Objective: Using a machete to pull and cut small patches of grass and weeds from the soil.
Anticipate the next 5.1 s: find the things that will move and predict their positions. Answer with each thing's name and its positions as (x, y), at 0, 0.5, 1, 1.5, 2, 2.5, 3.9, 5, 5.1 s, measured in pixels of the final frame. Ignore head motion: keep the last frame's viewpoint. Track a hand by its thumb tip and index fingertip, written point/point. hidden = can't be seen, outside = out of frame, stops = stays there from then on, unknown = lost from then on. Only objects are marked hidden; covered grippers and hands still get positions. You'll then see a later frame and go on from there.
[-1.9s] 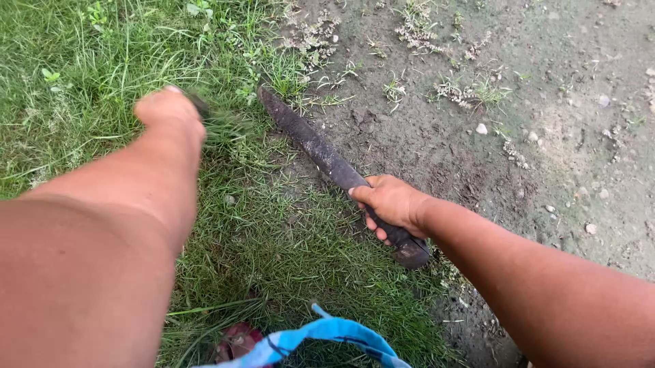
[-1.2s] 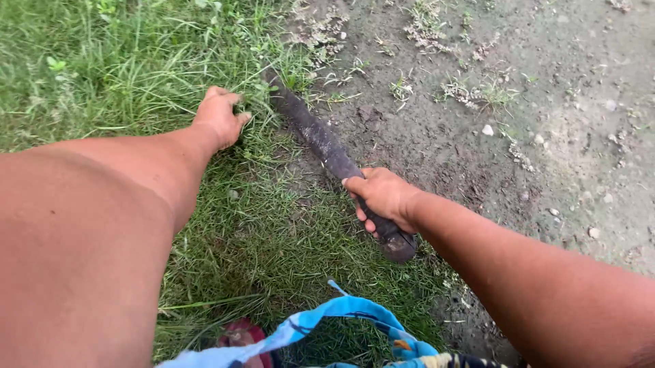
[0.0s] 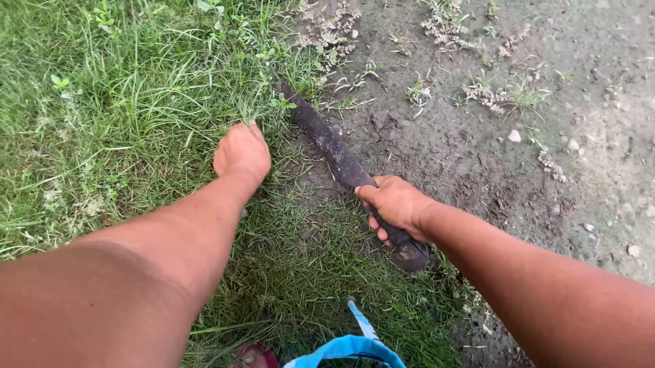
dark machete: (350, 174) (365, 147) (407, 145) (391, 157) (383, 160) (387, 158) (564, 114) (535, 145) (539, 140)
bunch of green grass: (247, 121) (204, 96) (293, 113) (186, 120) (222, 147) (231, 151) (399, 106) (411, 100) (414, 100)
left hand: (253, 123)/(251, 138) (214, 89)/(215, 111) (290, 123)/(288, 102) (209, 118)/(205, 123) (223, 136)/(230, 147) (216, 127)/(228, 128) (413, 113)/(400, 105) (414, 104)/(403, 103) (417, 105)/(406, 104)
right hand: (356, 191)/(364, 202) (373, 168)/(385, 180) (416, 167)/(427, 178) (399, 175)/(411, 186) (392, 179)/(405, 187) (400, 180)/(412, 188) (578, 133)/(574, 142) (558, 164)/(546, 170) (560, 160)/(548, 167)

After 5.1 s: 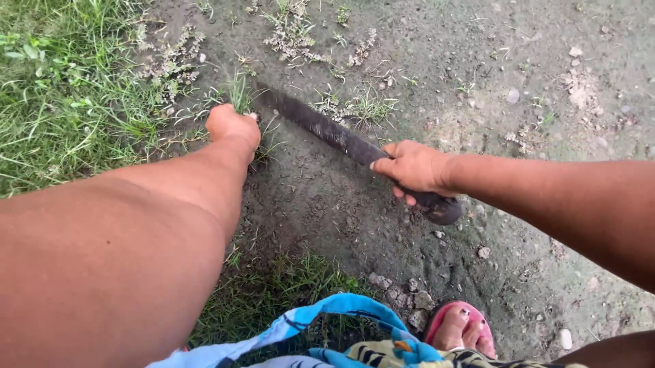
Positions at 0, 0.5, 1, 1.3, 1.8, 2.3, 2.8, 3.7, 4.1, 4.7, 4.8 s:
dark machete: (355, 148) (316, 111) (298, 157) (301, 144) (300, 119) (293, 163) (297, 122) (298, 110) (300, 148) (267, 144) (260, 138)
bunch of green grass: (249, 114) (159, 127) (196, 113) (208, 100) (172, 100) (173, 112) (176, 104) (165, 104) (167, 128) (166, 130) (160, 129)
left hand: (252, 120)/(243, 119) (168, 106)/(164, 99) (208, 106)/(191, 100) (214, 100)/(200, 93) (172, 87)/(163, 87) (192, 107)/(173, 93) (182, 107)/(171, 104) (167, 112)/(161, 117) (170, 130)/(162, 123) (147, 146)/(151, 118) (138, 144)/(139, 130)
right hand: (372, 167)/(372, 174) (335, 134)/(335, 142) (310, 173)/(314, 181) (313, 158)/(326, 170) (313, 139)/(317, 149) (307, 178)/(314, 186) (310, 144)/(322, 154) (302, 138)/(315, 143) (319, 171)/(319, 170) (271, 158)/(290, 165) (268, 155)/(287, 163)

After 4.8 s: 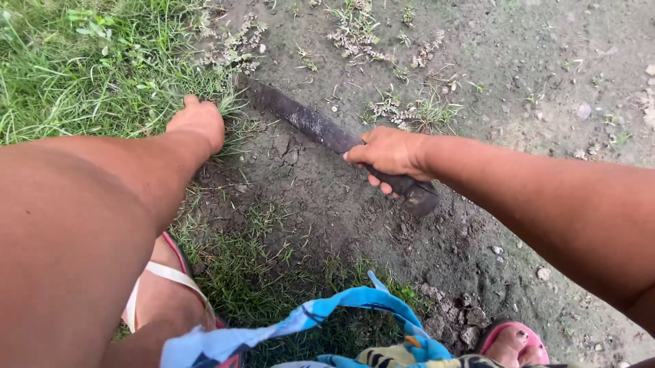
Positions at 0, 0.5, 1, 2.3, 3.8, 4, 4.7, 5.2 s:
dark machete: (339, 139) (332, 130) (334, 132) (345, 151) (515, 230) (495, 266) (486, 287) (485, 286)
bunch of green grass: (225, 121) (206, 119) (215, 126) (227, 103) (478, 176) (453, 131) (486, 159) (460, 116)
left hand: (205, 133)/(205, 119) (205, 117)/(201, 121) (218, 129)/(201, 123) (217, 111)/(207, 108) (463, 170)/(473, 165) (452, 131)/(451, 120) (481, 167)/(486, 154) (465, 118)/(465, 109)
right hand: (345, 157)/(362, 167) (342, 150)/(356, 160) (344, 151)/(360, 162) (356, 168)/(372, 178) (498, 255)/(500, 256) (482, 291)/(478, 286) (481, 307)/(466, 327) (484, 308)/(465, 328)

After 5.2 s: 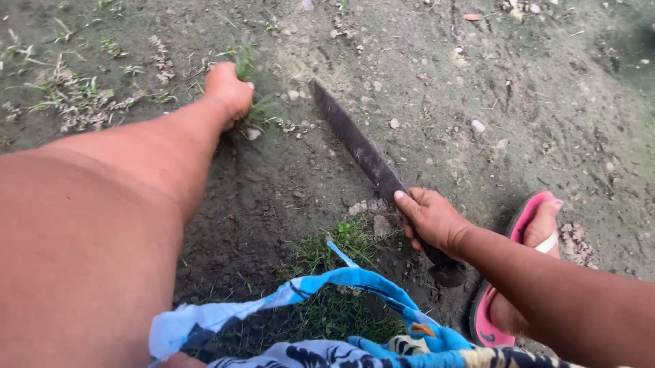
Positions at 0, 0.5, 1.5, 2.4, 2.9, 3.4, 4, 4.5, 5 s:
dark machete: (383, 179) (380, 203) (367, 201) (329, 165) (329, 162) (331, 135) (305, 149) (293, 147) (316, 150)
bunch of green grass: (251, 90) (275, 119) (251, 114) (182, 94) (232, 91) (197, 86) (172, 116) (145, 125) (146, 128)
left hand: (254, 88)/(247, 82) (291, 132)/(277, 107) (262, 117)/(250, 107) (170, 78)/(177, 80) (242, 106)/(225, 89) (197, 83)/(188, 83) (178, 106)/(171, 105) (145, 119)/(138, 120) (152, 138)/(138, 131)
right hand: (396, 192)/(401, 214) (397, 219)/(405, 238) (377, 212)/(388, 230) (338, 175)/(344, 189) (338, 170)/(352, 189) (340, 147)/(352, 167) (312, 155)/(328, 174) (300, 153)/(308, 170) (320, 153)/(325, 164)

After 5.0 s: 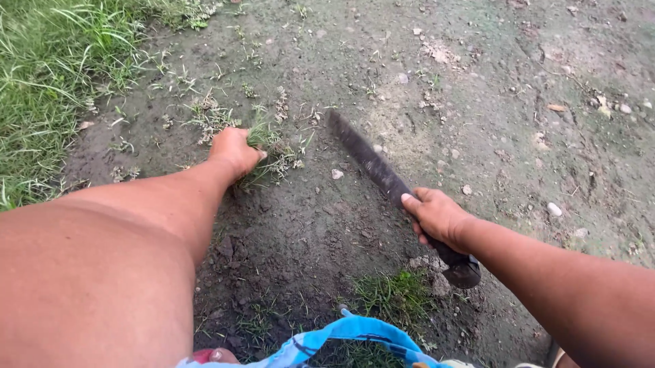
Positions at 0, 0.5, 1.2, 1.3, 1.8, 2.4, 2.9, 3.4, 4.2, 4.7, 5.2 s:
dark machete: (398, 193) (397, 196) (383, 202) (379, 214) (387, 187) (377, 219) (370, 213) (372, 218) (375, 193) (381, 196) (388, 202)
bunch of green grass: (261, 148) (315, 157) (274, 166) (276, 163) (287, 168) (273, 163) (240, 160) (286, 152) (272, 153) (253, 173) (283, 172)
left hand: (264, 157)/(254, 149) (304, 154)/(311, 145) (276, 153)/(271, 151) (270, 151)/(267, 149) (287, 170)/(277, 164) (274, 158)/(270, 158) (239, 150)/(233, 144) (289, 165)/(279, 152) (274, 154)/(265, 154) (268, 168)/(258, 163) (281, 180)/(278, 175)
right hand: (403, 196)/(403, 208) (402, 200)/(406, 216) (393, 207)/(390, 176) (387, 225)/(375, 200) (393, 202)/(387, 174) (382, 227)/(368, 203) (373, 218)/(361, 195) (377, 222)/(365, 203) (382, 209)/(369, 187) (384, 201)/(378, 180) (396, 211)/(385, 190)

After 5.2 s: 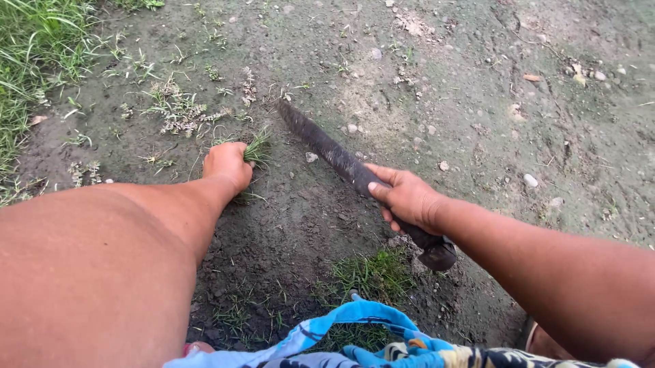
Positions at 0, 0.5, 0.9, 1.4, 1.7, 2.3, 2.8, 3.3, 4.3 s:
dark machete: (363, 180) (359, 220) (353, 216) (356, 179) (357, 172) (319, 181) (319, 192) (290, 196) (266, 188)
bunch of green grass: (254, 155) (249, 153) (243, 153) (190, 159) (249, 167) (322, 264) stops
left hand: (254, 164)/(251, 160) (249, 164)/(244, 158) (246, 163)/(242, 159) (201, 155)/(197, 154) (247, 162)/(237, 153) (186, 157)/(183, 152) (215, 169)/(207, 166) (153, 165)/(146, 166) (115, 162)/(117, 159)
right hand: (371, 188)/(361, 168) (365, 223)/(350, 201) (359, 220)/(343, 202) (361, 184)/(350, 165) (361, 181)/(349, 162) (322, 183)/(310, 166) (325, 198)/(311, 185) (295, 201)/(281, 187) (265, 182)/(254, 165)

